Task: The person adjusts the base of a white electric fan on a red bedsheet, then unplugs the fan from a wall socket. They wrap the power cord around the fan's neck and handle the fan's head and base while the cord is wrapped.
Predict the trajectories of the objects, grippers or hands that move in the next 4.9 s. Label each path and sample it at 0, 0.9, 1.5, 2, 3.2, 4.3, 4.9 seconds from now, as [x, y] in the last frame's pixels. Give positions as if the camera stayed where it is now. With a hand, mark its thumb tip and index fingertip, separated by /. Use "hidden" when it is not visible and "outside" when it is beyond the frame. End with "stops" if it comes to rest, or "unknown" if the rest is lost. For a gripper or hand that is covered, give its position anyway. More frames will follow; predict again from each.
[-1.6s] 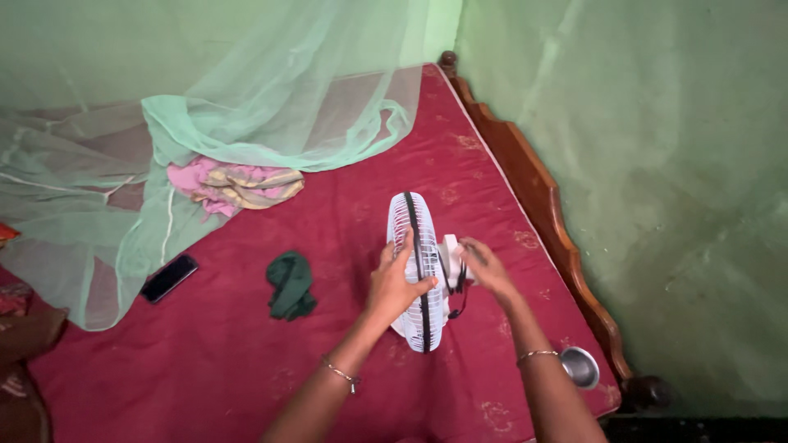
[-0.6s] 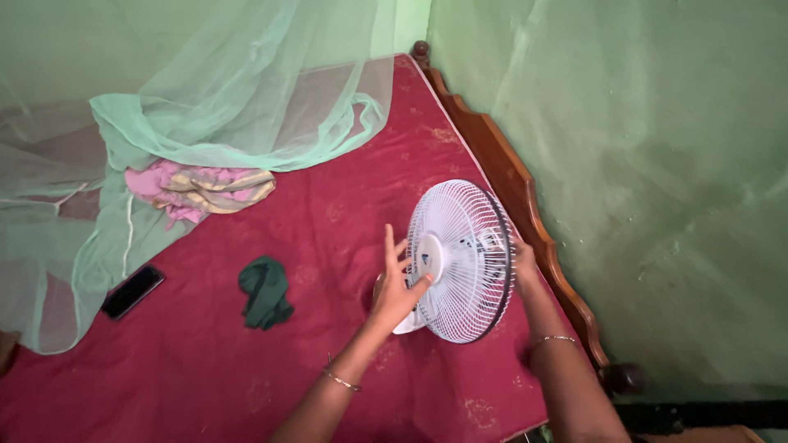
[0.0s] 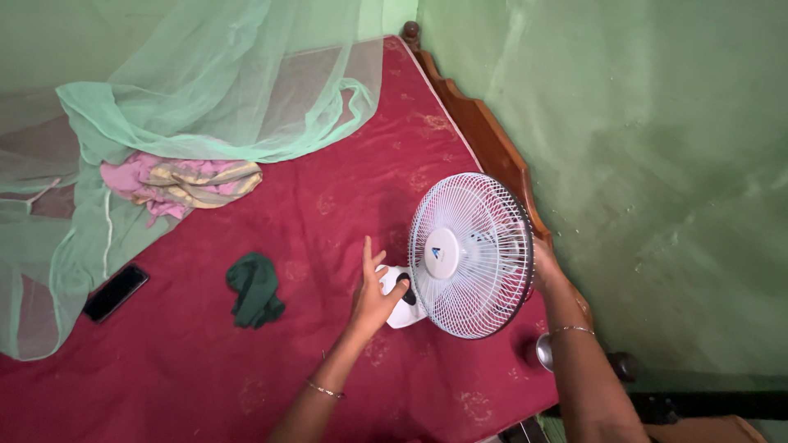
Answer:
white electric table fan: [465, 256] [421, 268] [354, 290] [350, 297] [350, 280] [350, 285] [353, 292]
black power cord with plug: [446, 347] [446, 347] [446, 347] [468, 333] [472, 239] [468, 343] [437, 425]
left hand: [407, 283]/[364, 239] [356, 296]/[320, 263] [336, 302]/[315, 264] [338, 310]/[310, 267] [371, 304]/[354, 265] [368, 306]/[356, 279] [335, 315]/[317, 285]
right hand: [519, 229]/[507, 233] [463, 252]/[460, 231] [367, 262]/[367, 244] [421, 284]/[419, 269] [390, 228]/[388, 234] [413, 240]/[399, 240] [345, 272]/[348, 273]

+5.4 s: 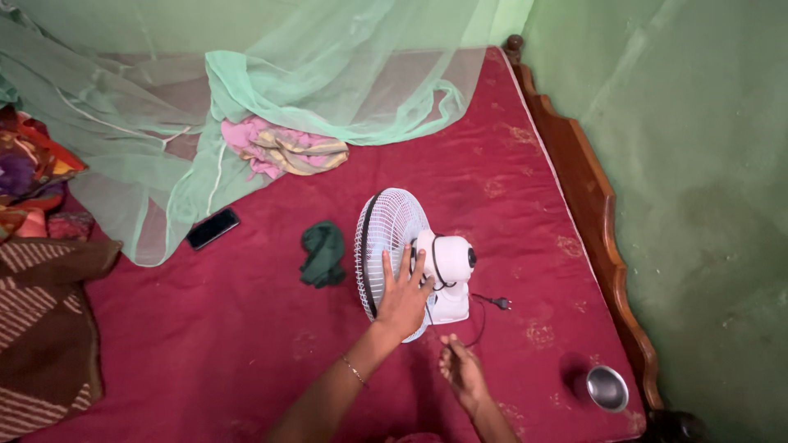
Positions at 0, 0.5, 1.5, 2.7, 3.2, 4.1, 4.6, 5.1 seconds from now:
black power cord with plug: [474, 315] [481, 307] [423, 217] [415, 225] [415, 231] [398, 231] [412, 280] [439, 307]
left hand: [423, 297]/[432, 274] [417, 299]/[421, 291] [418, 297]/[420, 295] [421, 301]/[429, 289] [386, 264]/[396, 240] [401, 278]/[410, 230] [401, 329]/[424, 298] [415, 308]/[427, 293]
right hand: [453, 337]/[442, 341] [479, 303]/[479, 306] [425, 221]/[429, 223] [415, 237]/[419, 234] [418, 237]/[424, 236] [413, 264]/[416, 257] [424, 321]/[428, 313] [461, 334]/[459, 331]

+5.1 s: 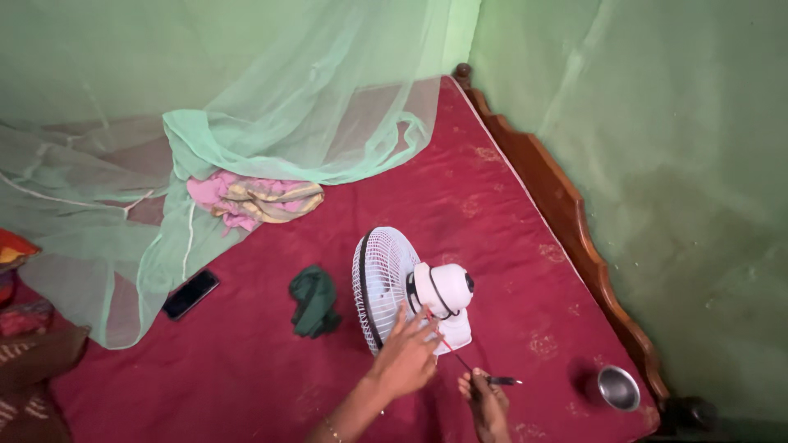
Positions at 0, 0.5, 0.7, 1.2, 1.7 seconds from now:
white electric table fan: [406, 295] [410, 308] [414, 308] stops
black power cord with plug: [453, 349] [452, 315] stops
left hand: [431, 358]/[439, 338] [438, 342]/[431, 304] stops
right hand: [476, 369]/[473, 366] [471, 301]/[476, 302] [467, 284]/[463, 284] [476, 268]/[467, 284] [476, 274]/[464, 285]

